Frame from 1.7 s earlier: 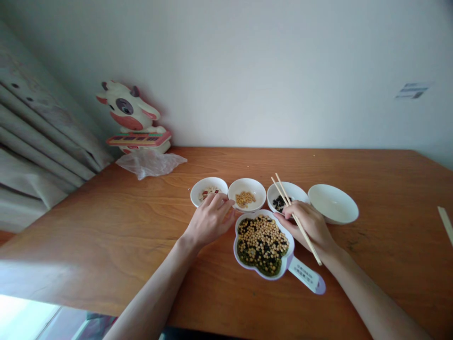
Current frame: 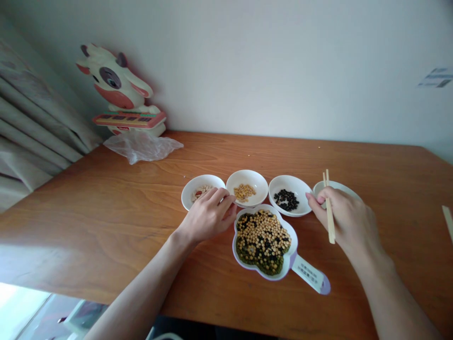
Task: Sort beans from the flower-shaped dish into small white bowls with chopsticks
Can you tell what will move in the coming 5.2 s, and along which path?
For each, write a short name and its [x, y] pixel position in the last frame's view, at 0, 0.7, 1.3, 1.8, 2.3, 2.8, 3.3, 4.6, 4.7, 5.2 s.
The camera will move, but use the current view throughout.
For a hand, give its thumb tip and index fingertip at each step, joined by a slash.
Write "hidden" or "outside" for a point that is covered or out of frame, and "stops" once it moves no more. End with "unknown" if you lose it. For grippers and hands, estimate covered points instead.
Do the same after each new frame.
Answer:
pair of wooden chopsticks: [329, 206] [329, 210] [331, 234] [326, 247] [330, 254] [334, 230] [332, 250] [331, 251] [333, 249] [333, 238]
left hand: [234, 204]/[236, 203] [241, 227]/[240, 226] [244, 237]/[228, 247] [250, 263]/[231, 241] [253, 282]/[238, 230] [247, 275]/[225, 248] stops
right hand: [307, 198]/[325, 207] [305, 201]/[323, 211] [348, 236]/[315, 222] [316, 229]/[303, 235] [318, 232]/[301, 238] [325, 212]/[304, 227] [314, 239]/[302, 241] [307, 231]/[300, 239] [312, 231]/[302, 239] [323, 217]/[301, 233]

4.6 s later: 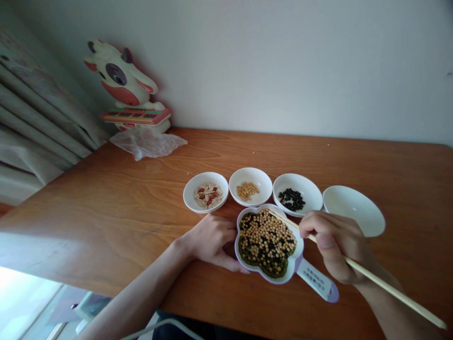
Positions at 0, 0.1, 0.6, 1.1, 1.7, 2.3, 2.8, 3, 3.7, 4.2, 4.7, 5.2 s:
pair of wooden chopsticks: [341, 257] [343, 255] [343, 243] [341, 231] [340, 234] [336, 235] [340, 236] [337, 237] [337, 242] [340, 234] [346, 240] [341, 242]
right hand: [314, 234]/[305, 242] [320, 234]/[308, 242] [333, 219]/[308, 235] [342, 204]/[308, 230] [331, 205]/[305, 232] [322, 208]/[305, 234] [340, 208]/[307, 235] [338, 209]/[305, 234] [333, 217]/[305, 238] [343, 208]/[306, 232] [342, 215]/[311, 236] [323, 215]/[306, 236]

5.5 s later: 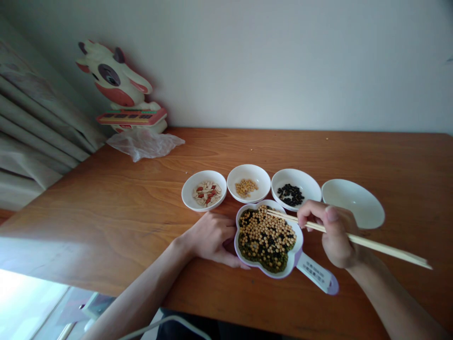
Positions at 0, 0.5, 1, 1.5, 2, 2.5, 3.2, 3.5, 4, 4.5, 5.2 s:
pair of wooden chopsticks: [340, 234] [338, 233] [335, 231] [346, 238] [286, 203] [312, 182] [301, 175] [291, 170] [286, 173] [284, 178] [280, 179]
right hand: [327, 210]/[305, 231] [328, 209]/[303, 230] [315, 206]/[302, 228] [340, 213]/[310, 232] [290, 173]/[262, 204] [274, 171]/[281, 196] [267, 160]/[285, 197] [268, 154]/[280, 194] [263, 156]/[278, 197] [258, 157]/[280, 196] [256, 160]/[279, 198]

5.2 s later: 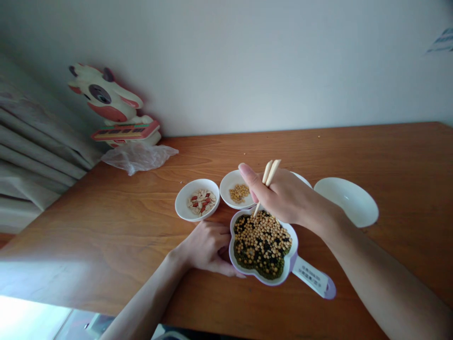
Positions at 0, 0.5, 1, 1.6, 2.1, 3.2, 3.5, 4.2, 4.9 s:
pair of wooden chopsticks: [265, 185] [263, 184] [272, 191] [267, 192] [309, 162] [282, 193] [274, 197] [271, 199] [269, 199]
right hand: [238, 168]/[266, 203] [238, 164]/[260, 203] [241, 183]/[269, 208] [237, 182]/[265, 211] [273, 139]/[276, 191] [244, 184]/[269, 214] [237, 192]/[267, 218] [237, 192]/[273, 214] [237, 193]/[273, 214]

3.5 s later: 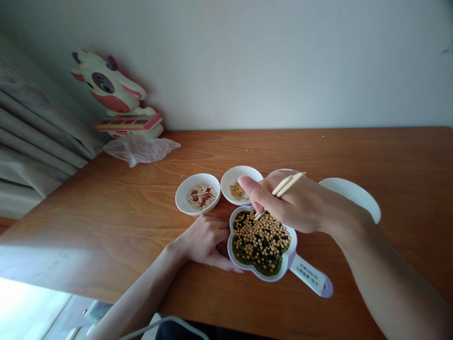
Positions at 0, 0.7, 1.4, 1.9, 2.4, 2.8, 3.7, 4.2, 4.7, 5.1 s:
pair of wooden chopsticks: [276, 194] [273, 195] [271, 195] [289, 186] [280, 191] [293, 182] [294, 181] [330, 218] [335, 248] [330, 225]
right hand: [239, 186]/[268, 215] [239, 186]/[274, 211] [239, 187]/[274, 211] [251, 185]/[276, 206] [245, 188]/[268, 209] [253, 184]/[271, 207] [258, 177]/[277, 201] [311, 200]/[299, 224] [351, 238]/[305, 247] [330, 210]/[312, 233]

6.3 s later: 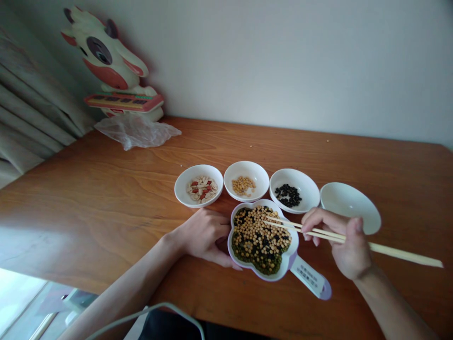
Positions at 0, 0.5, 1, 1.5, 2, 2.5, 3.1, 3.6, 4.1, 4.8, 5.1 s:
pair of wooden chopsticks: [344, 240] [340, 234] [353, 248] [333, 217] [327, 239] [309, 243] [307, 235] [317, 244] [314, 238] [322, 256] [318, 246]
left hand: [240, 270]/[221, 246] [239, 270]/[221, 245] [240, 271]/[221, 245] [240, 270]/[221, 245] [239, 270]/[221, 245] [240, 271]/[222, 245] [240, 271]/[222, 245] [238, 275]/[221, 246] [235, 243]/[219, 247] [235, 237]/[221, 245] [235, 237]/[219, 244]
right hand: [359, 219]/[306, 238] [342, 209]/[303, 233] [380, 227]/[318, 238] [356, 193]/[299, 205] [337, 217]/[292, 235] [313, 227]/[278, 238] [312, 212]/[279, 233] [335, 219]/[290, 236] [327, 214]/[286, 226] [320, 236]/[285, 242] [320, 222]/[283, 235]

